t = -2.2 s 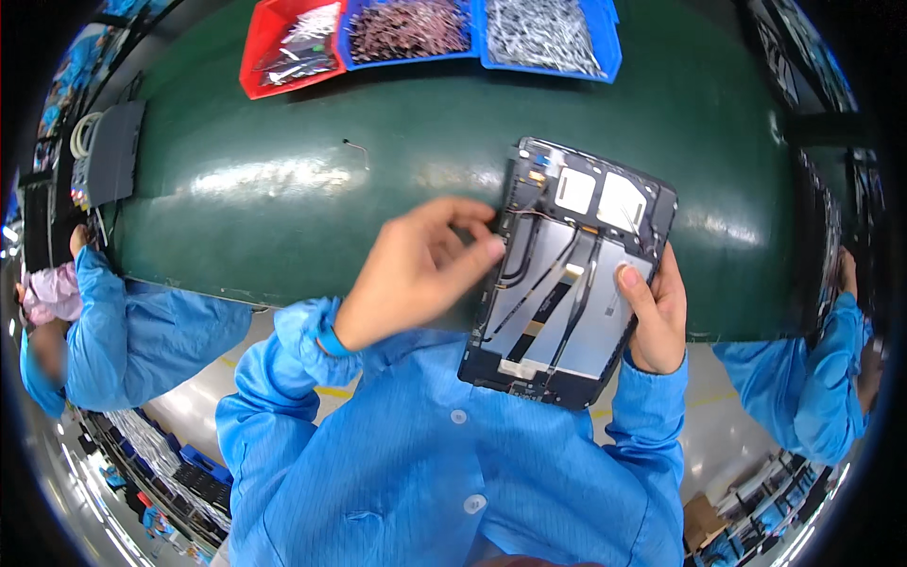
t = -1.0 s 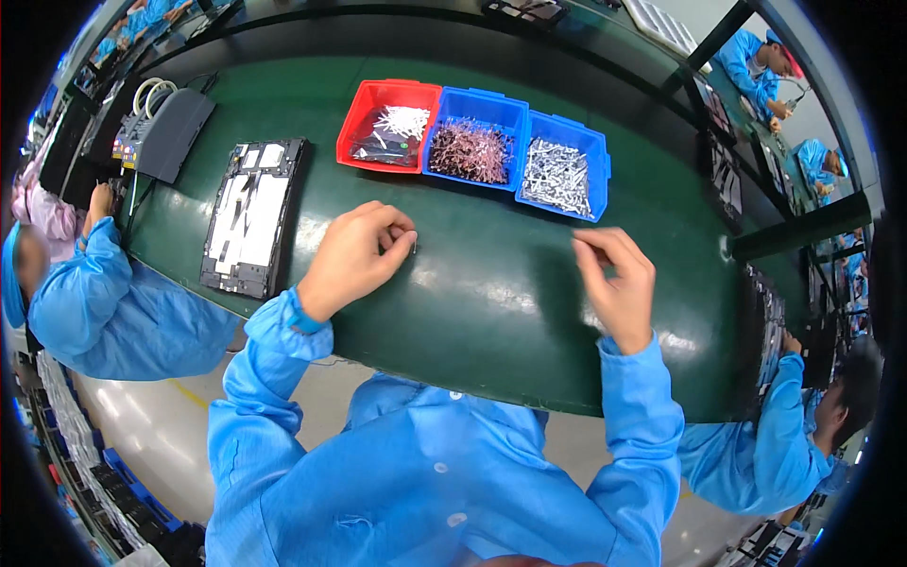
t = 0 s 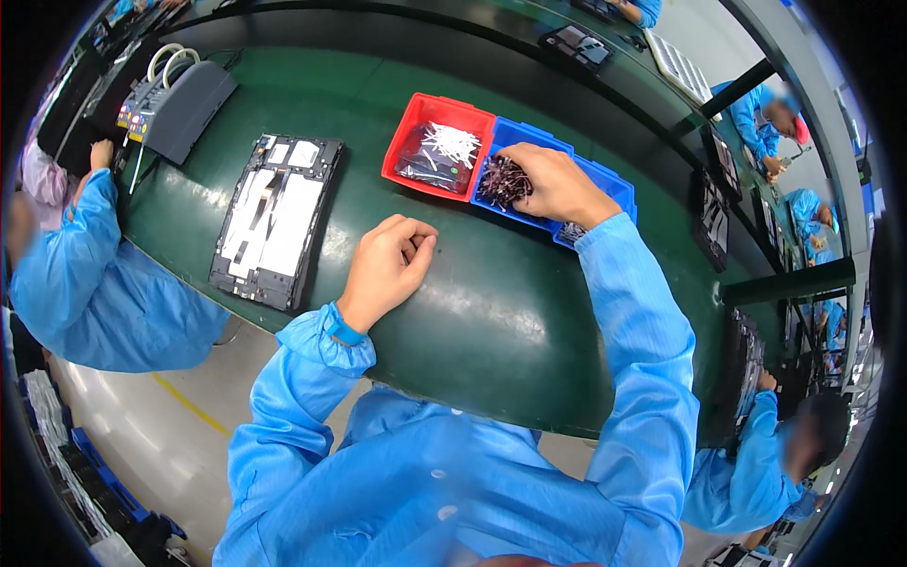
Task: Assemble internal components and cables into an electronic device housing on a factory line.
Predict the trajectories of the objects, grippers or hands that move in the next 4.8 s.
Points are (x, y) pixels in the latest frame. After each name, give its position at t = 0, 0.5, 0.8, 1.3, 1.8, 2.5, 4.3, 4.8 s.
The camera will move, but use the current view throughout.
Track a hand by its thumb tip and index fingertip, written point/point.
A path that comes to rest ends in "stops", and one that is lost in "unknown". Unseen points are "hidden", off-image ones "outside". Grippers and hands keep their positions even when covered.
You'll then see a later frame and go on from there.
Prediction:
open black tablet housing: (710, 217) (710, 217) (710, 217) (710, 217) (698, 201) (624, 351) (551, 386) (539, 387)
thin wire with small connector: hidden hidden hidden hidden (472, 280) (505, 308) (539, 345) (528, 337)
left hand: (431, 241)/(431, 236) (430, 239)/(430, 236) (425, 240)/(428, 234) (428, 254)/(430, 245) (451, 266)/(448, 263) (485, 301)/(492, 296) (502, 352)/(518, 342) (508, 334)/(505, 329)
right hand: (517, 198)/(503, 159) (515, 198)/(498, 141) (515, 208)/(500, 145) (687, 216)/(691, 209) (705, 223)/(692, 231) (631, 419)/(601, 426) (541, 358)/(544, 358) (537, 347)/(543, 344)

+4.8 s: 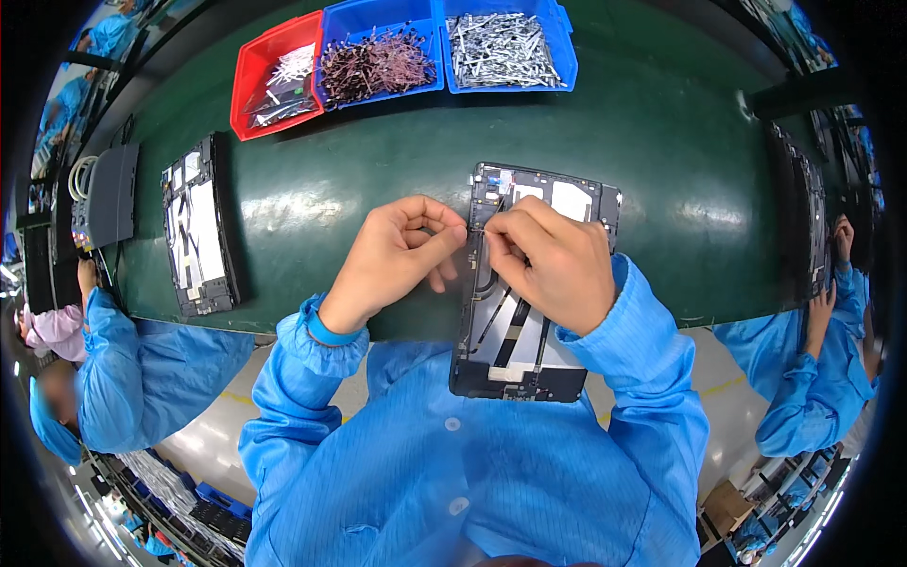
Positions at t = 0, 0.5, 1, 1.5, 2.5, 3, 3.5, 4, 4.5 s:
thin wire with small connector: (475, 230) (473, 232) (473, 232) (482, 228) (495, 224) stops
small silver-white adhesive strip: hidden hidden hidden hidden hidden (513, 222) (509, 237) (505, 252) (592, 234)
left hand: (458, 233)/(457, 227) (462, 230)/(457, 231) (459, 234)/(455, 232) (468, 228)/(460, 222) (454, 200)/(449, 198) (503, 233)/(498, 233) (498, 234)/(497, 232) (458, 202)/(457, 208) (385, 189)/(380, 173)
right hand: (500, 237)/(504, 231) (496, 243)/(500, 234) (495, 246)/(497, 237) (503, 240)/(513, 236) (496, 72)/(497, 65) (521, 230)/(517, 217) (527, 248)/(528, 242) (529, 254)/(534, 256) (598, 238)/(598, 231)

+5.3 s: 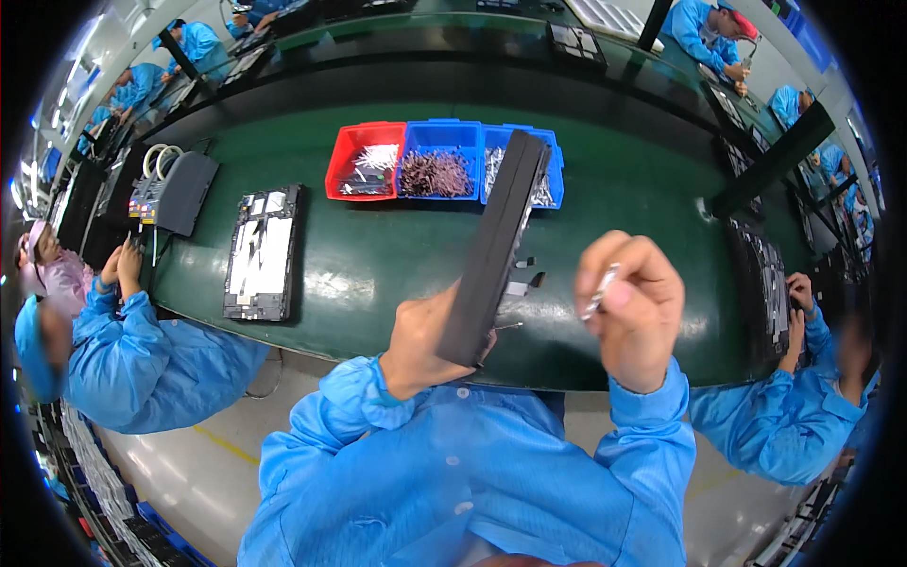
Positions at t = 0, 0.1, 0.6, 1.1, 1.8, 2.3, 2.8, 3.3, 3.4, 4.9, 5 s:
open black tablet housing: (496, 248) (493, 256) (477, 258) (479, 266) (482, 266) (488, 268) (424, 248) (247, 252) (251, 252) (269, 229) (269, 229)
small silver-white adhesive strip: (601, 291) (550, 298) (497, 320) (498, 329) (510, 328) (518, 332) hidden hidden hidden hidden hidden
left hand: (486, 321)/(487, 276) (480, 313)/(480, 302) (477, 321)/(468, 310) (475, 321)/(459, 260) (482, 326)/(472, 292) (482, 326)/(479, 300) (432, 323)/(414, 268) (219, 233)/(232, 232) (220, 231)/(233, 231) (396, 187)/(393, 176) (396, 185)/(393, 175)
right hand: (603, 288)/(606, 287) (553, 299)/(554, 293) (501, 313)/(503, 314) (503, 326)/(507, 325) (510, 310)/(509, 305) (518, 310)/(516, 303) (573, 365)/(601, 272) (606, 245)/(610, 235) (608, 248)/(613, 240) (611, 224)/(612, 226) (610, 223)/(611, 226)

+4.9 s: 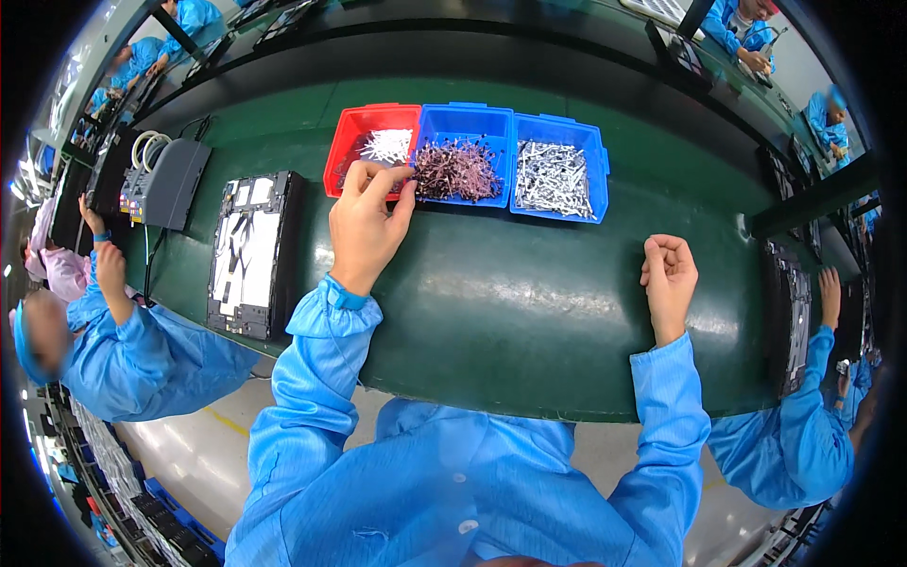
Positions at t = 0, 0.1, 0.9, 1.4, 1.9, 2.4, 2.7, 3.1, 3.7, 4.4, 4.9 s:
open black tablet housing: hidden hidden (773, 184) (773, 184) (773, 184) (773, 184) (773, 184) (773, 184) (744, 154) (672, 289) (606, 365)
thin wire with small connector: hidden hidden (533, 269) (543, 283) (553, 296) (558, 298) (545, 295) (537, 278) (562, 306) (559, 296) (598, 355)
left hand: (409, 185)/(405, 173) (409, 182)/(405, 172) (504, 253)/(512, 246) (536, 298)/(545, 282) (539, 296)/(551, 283) (544, 302)/(555, 293) (535, 297)/(540, 287) (522, 279)/(525, 271) (542, 301)/(545, 296) (546, 302)/(550, 293) (584, 361)/(586, 349)
right hand: (650, 240)/(650, 242) (649, 239)/(650, 241) (617, 251)/(615, 242) (555, 298)/(560, 290) (554, 298)/(560, 296) (558, 304)/(564, 301) (550, 307)/(556, 303) (652, 238)/(652, 228) (739, 168)/(742, 195) (638, 347)/(612, 353) (664, 365)/(674, 352)

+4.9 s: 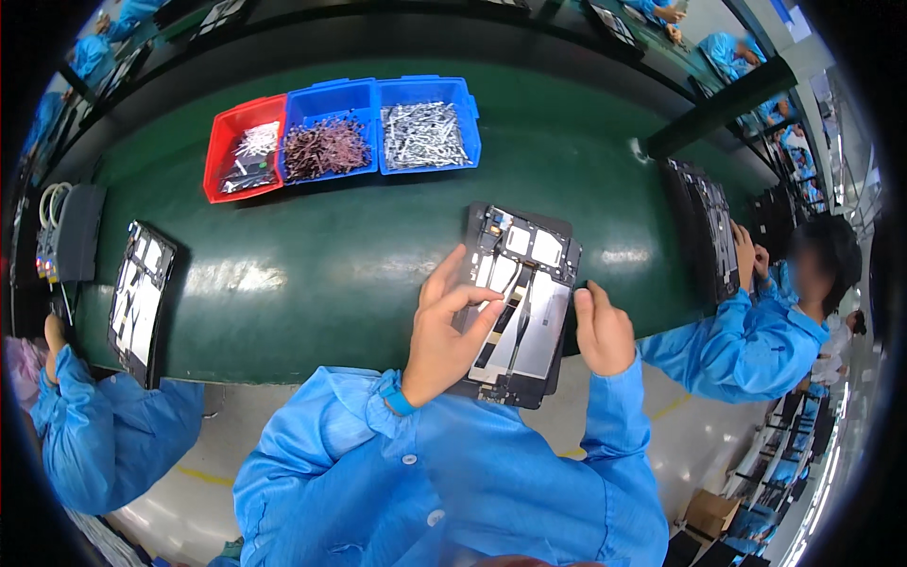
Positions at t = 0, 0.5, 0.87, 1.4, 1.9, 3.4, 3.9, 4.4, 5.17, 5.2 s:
open black tablet housing: (516, 305) (446, 335) stops
thin wire with small connector: (507, 298) (427, 337) (405, 313) (395, 296) (385, 299) (387, 299) (395, 300) (404, 293) stops
small silver-white adhesive strip: hidden hidden hidden hidden hidden hidden hidden hidden (411, 197) (411, 215)
left hand: (494, 307)/(493, 295) (417, 349)/(415, 337) (395, 318)/(398, 303) (369, 309)/(376, 279) (374, 304)/(371, 302) (375, 305)/(369, 305) (377, 304)/(370, 299) (387, 299)/(374, 297) (377, 269)/(372, 260) (382, 267)/(377, 256)
right hand: (582, 295)/(591, 281) (491, 325)/(518, 275) (415, 328)/(406, 298) (411, 311)/(409, 300) (403, 310)/(407, 305) (405, 311)/(404, 304) (412, 308)/(416, 304) (428, 166)/(432, 163) (416, 193)/(420, 192) (415, 209)/(419, 208)

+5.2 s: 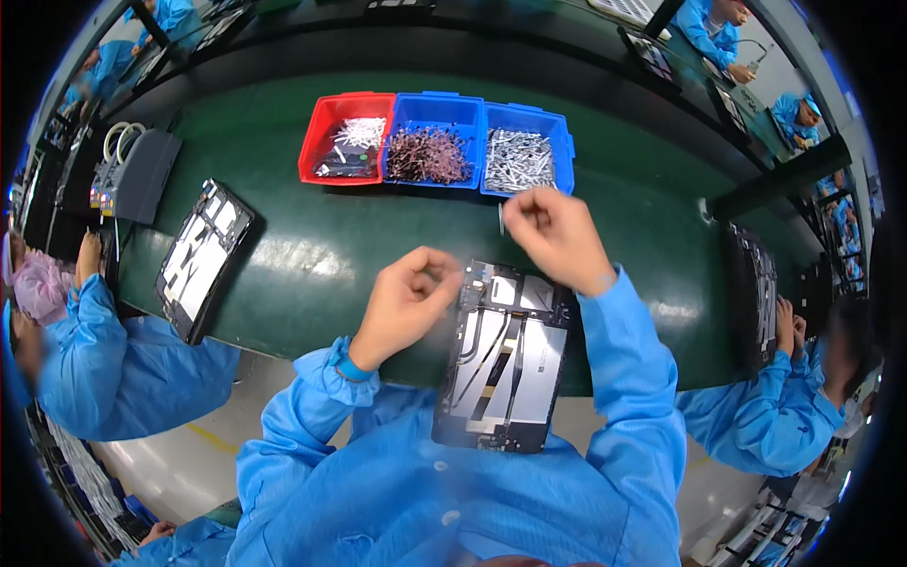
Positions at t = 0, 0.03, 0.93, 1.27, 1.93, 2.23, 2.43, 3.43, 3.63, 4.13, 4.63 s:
open black tablet housing: (505, 356) (505, 356) (505, 356) (505, 356) (499, 239) (496, 250) (494, 249) (497, 263) stops
small silver-white adhesive strip: (502, 218) (500, 236) (527, 291) (545, 323) (641, 340) (551, 359) (548, 334) (551, 357) (551, 360) (552, 350) hidden
left hand: (458, 280)/(454, 270) (465, 279)/(460, 268) (329, 133)/(326, 126) (438, 334)/(421, 291) (495, 322)/(494, 284) (495, 314)/(488, 256) (494, 311)/(485, 253) (497, 321)/(486, 264) (498, 320)/(486, 264) (499, 316)/(489, 261) (487, 323)/(488, 283)
right hand: (508, 216)/(511, 215) (505, 231)/(508, 230) (529, 299)/(534, 282) (551, 321)/(551, 318) (644, 327)/(645, 325) (564, 354)/(562, 351) (556, 326)/(553, 326) (558, 347)/(558, 350) (556, 351)/(557, 351) (557, 330)/(557, 320) (601, 345)/(631, 285)

